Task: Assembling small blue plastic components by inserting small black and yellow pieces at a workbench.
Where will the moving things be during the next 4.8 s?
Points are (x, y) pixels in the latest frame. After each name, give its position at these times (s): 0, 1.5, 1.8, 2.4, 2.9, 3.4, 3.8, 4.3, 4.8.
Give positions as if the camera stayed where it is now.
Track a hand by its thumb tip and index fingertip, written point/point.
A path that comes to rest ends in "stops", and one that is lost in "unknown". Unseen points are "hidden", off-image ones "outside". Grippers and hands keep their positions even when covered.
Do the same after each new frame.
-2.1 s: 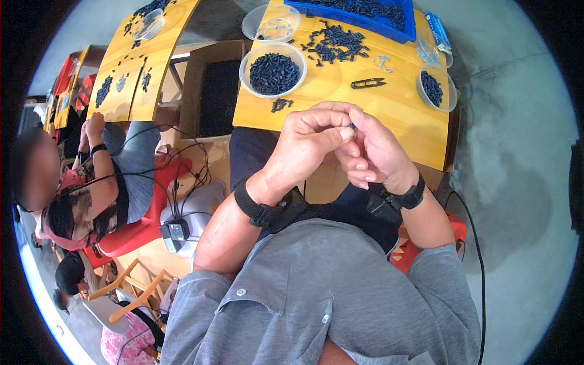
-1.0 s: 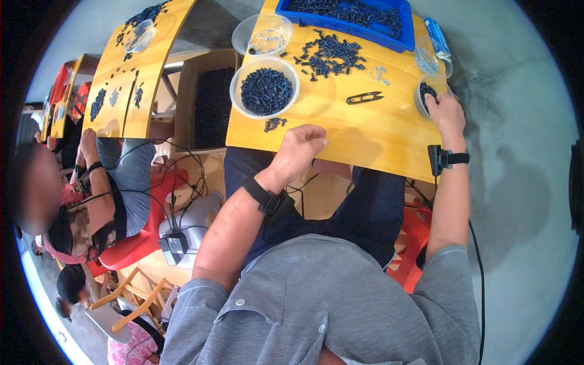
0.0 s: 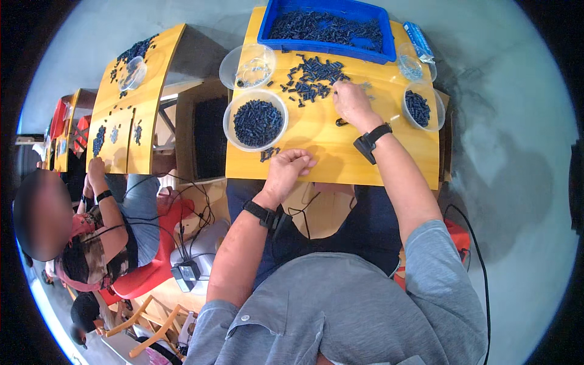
small dark blue plastic sleeve: hidden (326, 147) (325, 148) (323, 143) (328, 157) (324, 166) (320, 165) (314, 155) (314, 150)
left hand: (307, 158)/(310, 156) (324, 152)/(329, 150) (328, 153)/(331, 152) (323, 150)/(326, 147) (327, 161)/(329, 159) (323, 170)/(324, 171) (319, 167)/(321, 167) (314, 160)/(316, 160) unknown
right hand: (338, 93)/(340, 92) (335, 150)/(329, 146) (335, 148)/(328, 144) (336, 145)/(325, 154) (333, 151)/(336, 164) (361, 85)/(362, 87) (360, 87)/(363, 87) (366, 82)/(364, 84) (360, 88)/(362, 88)

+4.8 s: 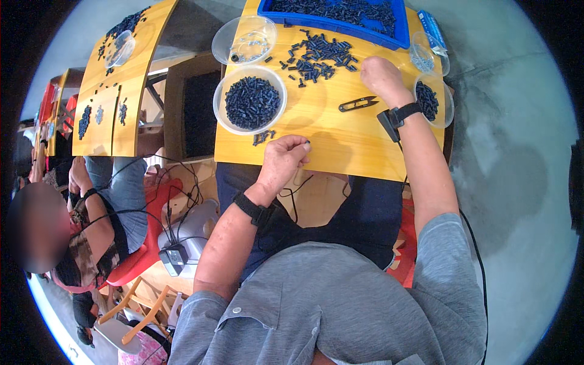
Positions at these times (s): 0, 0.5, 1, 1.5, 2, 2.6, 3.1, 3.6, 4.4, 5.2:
small dark blue plastic sleeve: (312, 137) (313, 132) (329, 138) (336, 151) (333, 152) (333, 147) (328, 146) (326, 149) (319, 135) (331, 153)
tiny silvery insert: hidden hidden (359, 100) (346, 149) (336, 155) hidden hidden hidden hidden hidden
right hand: (366, 72)/(368, 72) (364, 66)/(360, 65) (372, 101)/(364, 98) (358, 148)/(348, 146) (345, 157)/(339, 155) (344, 153)/(344, 151) (340, 147)/(335, 147) (330, 74)/(338, 77) (347, 74)/(344, 74) (350, 148)/(345, 142)

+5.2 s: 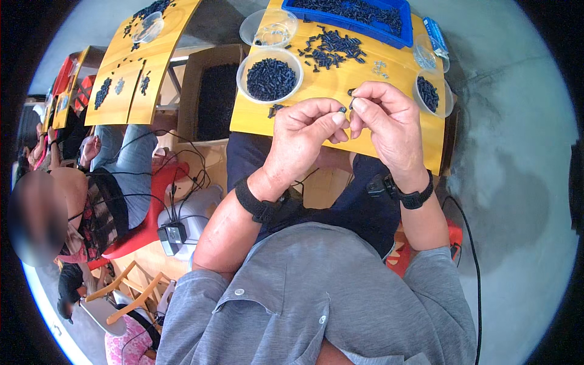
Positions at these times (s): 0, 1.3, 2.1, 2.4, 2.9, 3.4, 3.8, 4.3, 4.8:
right hand: (359, 102)/(355, 97) (350, 104)/(349, 100) (355, 97)/(348, 100) (353, 101)/(348, 104) (351, 106)/(346, 109) (357, 93)/(336, 113) (353, 90)/(329, 117) (346, 99)/(325, 120) (407, 82)/(401, 106)

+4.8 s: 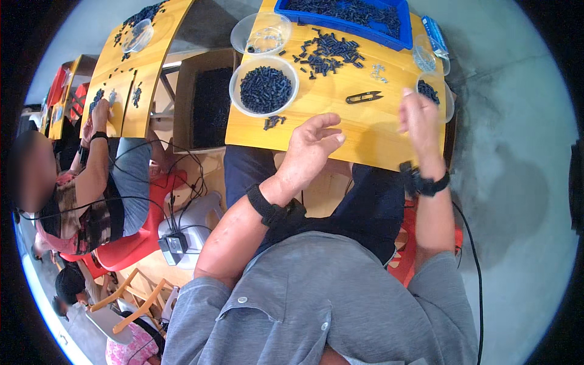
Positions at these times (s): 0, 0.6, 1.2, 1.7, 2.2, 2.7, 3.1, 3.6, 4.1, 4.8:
small dark blue plastic sleeve: hidden hidden hidden (337, 97) (343, 119) (331, 138) (327, 139) (325, 123) (335, 123) (342, 134)
left hand: (341, 131)/(341, 118) (320, 136)/(318, 130) (320, 138)/(320, 131) (323, 111)/(327, 106) (338, 120)/(342, 123) (330, 142)/(331, 143) (325, 141)/(327, 143) (321, 126)/(325, 123) (331, 127)/(337, 125) (337, 139)/(344, 135)
right hand: (407, 90)/(401, 114) (359, 79)/(362, 79) (327, 75)/(333, 76) (343, 102)/(342, 103) (348, 124)/(348, 124) (339, 140)/(339, 136) (376, 75)/(378, 79) (371, 75)/(375, 76) (372, 80)/(368, 81) (369, 122)/(360, 121)

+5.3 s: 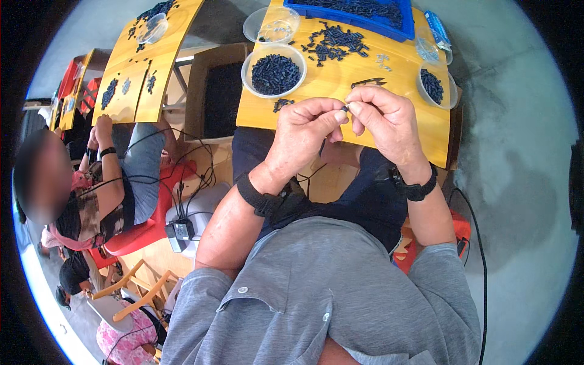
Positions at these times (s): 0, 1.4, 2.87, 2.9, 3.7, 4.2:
small dark blue plastic sleeve: (344, 109) hidden (328, 97) (327, 96) (337, 98) hidden
left hand: (344, 114)/(347, 111) (341, 108)/(347, 108) (325, 104)/(329, 100) (323, 103)/(328, 99) (334, 103)/(339, 102) unknown
right hand: (356, 104)/(350, 105) (350, 110)/(346, 105) (350, 57)/(350, 61) (350, 59)/(349, 61) (362, 79)/(351, 86) (352, 78)/(345, 90)

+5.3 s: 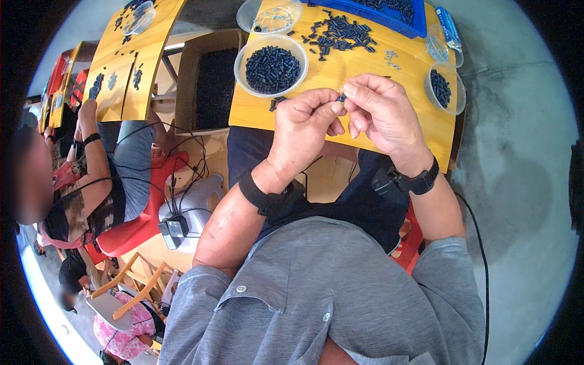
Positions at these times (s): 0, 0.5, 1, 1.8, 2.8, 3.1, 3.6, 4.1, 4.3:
small dark blue plastic sleeve: (340, 99) (344, 99) (348, 102) (356, 114) (354, 123) hidden hidden hidden hidden
small dark plastic plug: (343, 96) (346, 97) (350, 100) (358, 110) hidden hidden hidden hidden hidden
left hand: (340, 104)/(345, 107) (343, 103)/(350, 103) (349, 108)/(354, 105) (352, 121)/(357, 116) (352, 127)/(362, 125) (339, 130)/(350, 125) (349, 125)/(349, 105) (327, 120)/(325, 113) (325, 120)/(323, 113)
right hand: (354, 84)/(347, 94) (352, 89)/(347, 95) (357, 90)/(349, 94) (367, 90)/(354, 136) (355, 104)/(353, 138) (344, 112)/(336, 135) (411, 85)/(402, 106) (418, 62)/(418, 63) (383, 51)/(382, 49)

